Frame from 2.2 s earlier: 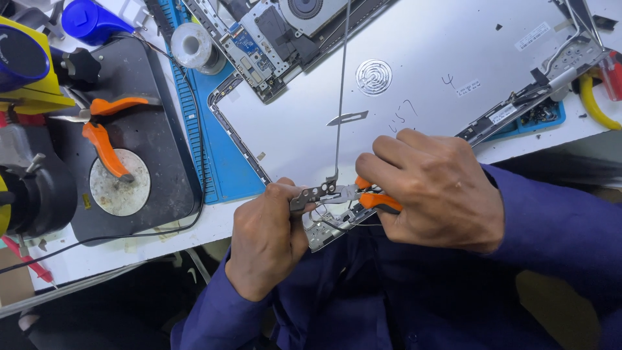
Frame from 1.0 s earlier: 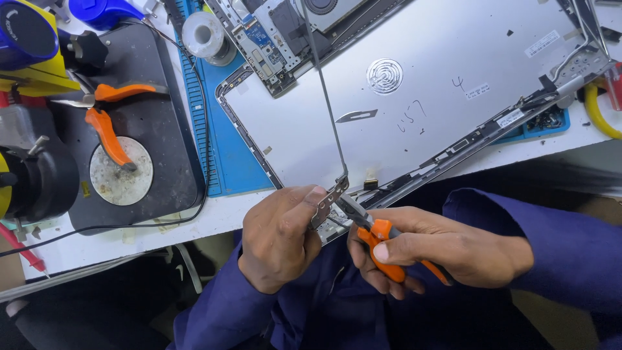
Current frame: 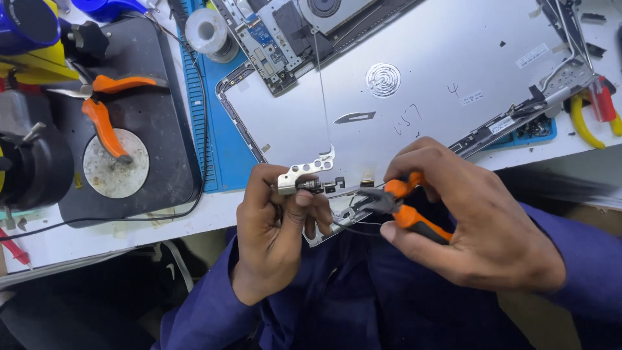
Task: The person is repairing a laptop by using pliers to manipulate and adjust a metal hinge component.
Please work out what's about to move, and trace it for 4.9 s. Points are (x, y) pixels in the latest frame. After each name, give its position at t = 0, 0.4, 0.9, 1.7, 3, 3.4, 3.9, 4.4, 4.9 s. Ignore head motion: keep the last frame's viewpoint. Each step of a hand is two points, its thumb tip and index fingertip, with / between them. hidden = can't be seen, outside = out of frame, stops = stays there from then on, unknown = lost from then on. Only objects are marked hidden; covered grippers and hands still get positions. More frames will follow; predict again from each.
orange-handled combination pliers: (400, 204) (456, 186) (450, 229) (453, 275) outside outside outside (455, 341) (404, 277)
metal laptop hinge with long thin bracket: (309, 178) (341, 193) (380, 222) (382, 265) (379, 323) (374, 328) (372, 320) (378, 310) (360, 276)
left hand: (301, 193)/(305, 187) (328, 208)/(327, 194) (356, 235)/(360, 209) (382, 294)/(366, 255) (362, 320)/(398, 294) (358, 311)/(388, 307) (360, 290)/(383, 297) (364, 310)/(382, 291) (348, 279)/(354, 261)
right hand: (388, 229)/(392, 189) (417, 186)/(410, 159) (413, 211)/(399, 190) (396, 270)/(412, 270) outside/(391, 330) outside/(383, 341) outside/(384, 345) (402, 312)/(401, 315) (399, 305)/(396, 285)

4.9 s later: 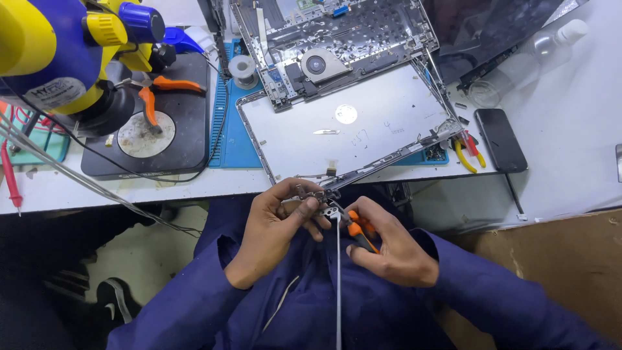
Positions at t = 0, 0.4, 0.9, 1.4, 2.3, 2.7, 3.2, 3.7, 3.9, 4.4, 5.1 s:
orange-handled combination pliers: (355, 227) (356, 217) (364, 126) (355, 120) (361, 123) stops
metal laptop hinge with long thin bracket: (326, 201) (322, 199) (297, 164) (295, 163) (323, 199) (322, 197) (323, 200) (330, 202) (334, 209) (331, 208) (338, 247)
left hand: (318, 199)/(322, 193) (319, 197)/(321, 186) (286, 164)/(283, 160) (283, 166)/(277, 163) (315, 210)/(303, 208) (316, 206)/(302, 205) (319, 211)/(303, 216) (313, 206)/(302, 211) (323, 215)/(305, 216) (313, 209)/(299, 217) (319, 234)/(342, 230)
right hand: (350, 249)/(349, 231) (355, 235)/(347, 212) (357, 135)/(363, 115) (350, 123)/(356, 112) (337, 193)/(345, 219) (335, 191)/(350, 217) (334, 192)/(352, 215) (346, 201)/(356, 214) (340, 205)/(354, 216) (340, 208)/(357, 223) (349, 251)/(361, 244)

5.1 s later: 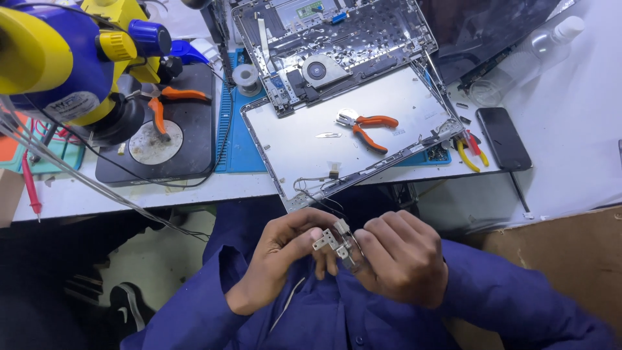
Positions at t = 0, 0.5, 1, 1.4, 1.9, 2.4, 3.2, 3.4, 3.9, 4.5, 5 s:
metal laptop hinge with long thin bracket: (339, 243) (350, 284) (342, 232) (340, 201) (341, 213) (339, 195) (347, 227) (346, 227) (341, 231) (337, 238) (342, 226)
left hand: (320, 231)/(343, 227) (338, 274)/(350, 261) (324, 226)/(339, 226) (325, 188)/(343, 189) (334, 197)/(352, 206) (324, 191)/(331, 181) (348, 251)/(349, 203) (345, 248)/(348, 205) (345, 252)/(347, 216) (336, 237)/(341, 229) (343, 237)/(343, 212)
right hand: (349, 246)/(362, 239) (358, 326)/(358, 291) (344, 239)/(362, 240) (346, 206)/(354, 212) (341, 221)/(351, 227) (344, 207)/(343, 188) (369, 210)/(355, 205) (357, 213)/(351, 209) (359, 222)/(355, 218) (354, 232)/(346, 228) (362, 219)/(345, 213)

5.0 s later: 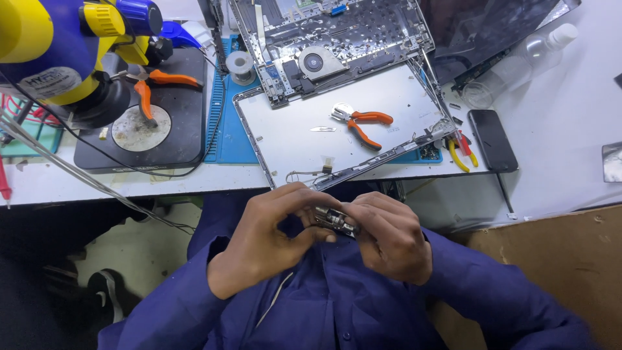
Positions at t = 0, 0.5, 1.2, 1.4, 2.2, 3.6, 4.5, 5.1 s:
orange-handled combination pliers: (357, 120) (357, 120) (361, 115) (369, 131) (334, 188) (331, 189) (342, 194) (343, 196)
metal laptop hinge with long thin bracket: (336, 222) (305, 188) (288, 168) (292, 165) (292, 166) (292, 168) (301, 177) (302, 180)
left hand: (336, 233)/(338, 207) (303, 196)/(307, 180) (292, 172)/(294, 156) (298, 169)/(298, 158) (297, 169)/(292, 147) (298, 174)/(296, 151) (307, 182)/(311, 158) (310, 185)/(313, 162)
right hand: (357, 215)/(339, 209) (364, 174)/(351, 157) (358, 127)/(364, 102) (380, 136)/(361, 130) (334, 202)/(330, 195) (333, 204)/(318, 188) (333, 208)/(337, 199) (332, 211)/(336, 201)

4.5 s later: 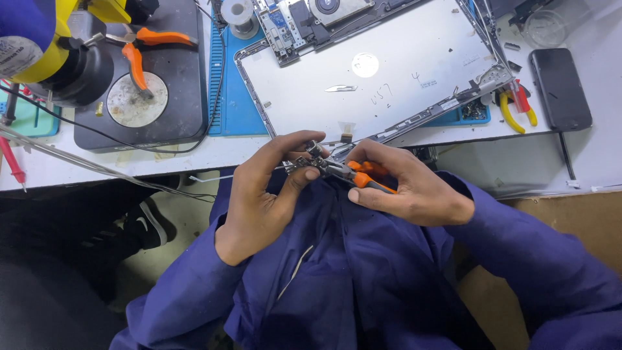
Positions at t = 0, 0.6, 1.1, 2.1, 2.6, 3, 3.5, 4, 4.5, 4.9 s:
orange-handled combination pliers: (360, 175) (361, 178) (366, 178) (368, 180) (385, 198) (388, 197) (386, 195) (389, 201) (393, 201) (395, 205)
metal laptop hinge with long thin bracket: (308, 160) (310, 164) (313, 169) (315, 176) (327, 200) (326, 199) (329, 192) (329, 202) (328, 205) (330, 208)
left hand: (316, 166)/(320, 137) (320, 170)/(322, 142) (323, 177)/(323, 152) (327, 183)/(327, 160) (312, 202)/(321, 191) (308, 210)/(294, 191) (325, 203)/(328, 191) (322, 207)/(326, 204) (315, 204)/(324, 210) (318, 214)/(332, 205)
right hand: (349, 192)/(354, 180) (348, 195)/(353, 183) (355, 191)/(359, 181) (369, 190)/(362, 179) (377, 190)/(377, 182) (389, 183)/(382, 180) (385, 188)/(381, 178) (385, 188)/(382, 184) (407, 185)/(395, 180) (410, 191)/(395, 184)

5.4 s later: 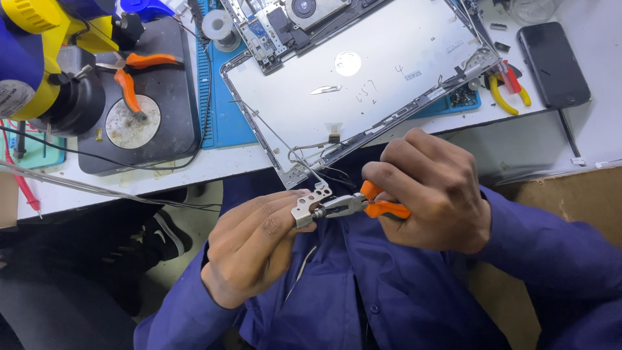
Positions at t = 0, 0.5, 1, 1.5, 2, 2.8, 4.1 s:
orange-handled combination pliers: (370, 200) (369, 203) (365, 206) (363, 207) (368, 202) (368, 227) (366, 223)
metal laptop hinge with long thin bracket: (310, 206) (309, 210) (307, 209) (305, 210) (306, 210) (314, 198) (328, 197)
left hand: (294, 215)/(311, 213) (303, 222)/(318, 201) (283, 214)/(314, 211) (284, 215)/(309, 217) (298, 222)/(311, 220) (301, 210)/(316, 190) (327, 209)/(331, 191)
right hand: (391, 182)/(372, 179) (386, 184)/(377, 187) (384, 192)/(379, 196) (379, 193)/(379, 198) (389, 185)/(376, 181) (366, 256)/(353, 243) (361, 246)/(367, 248)

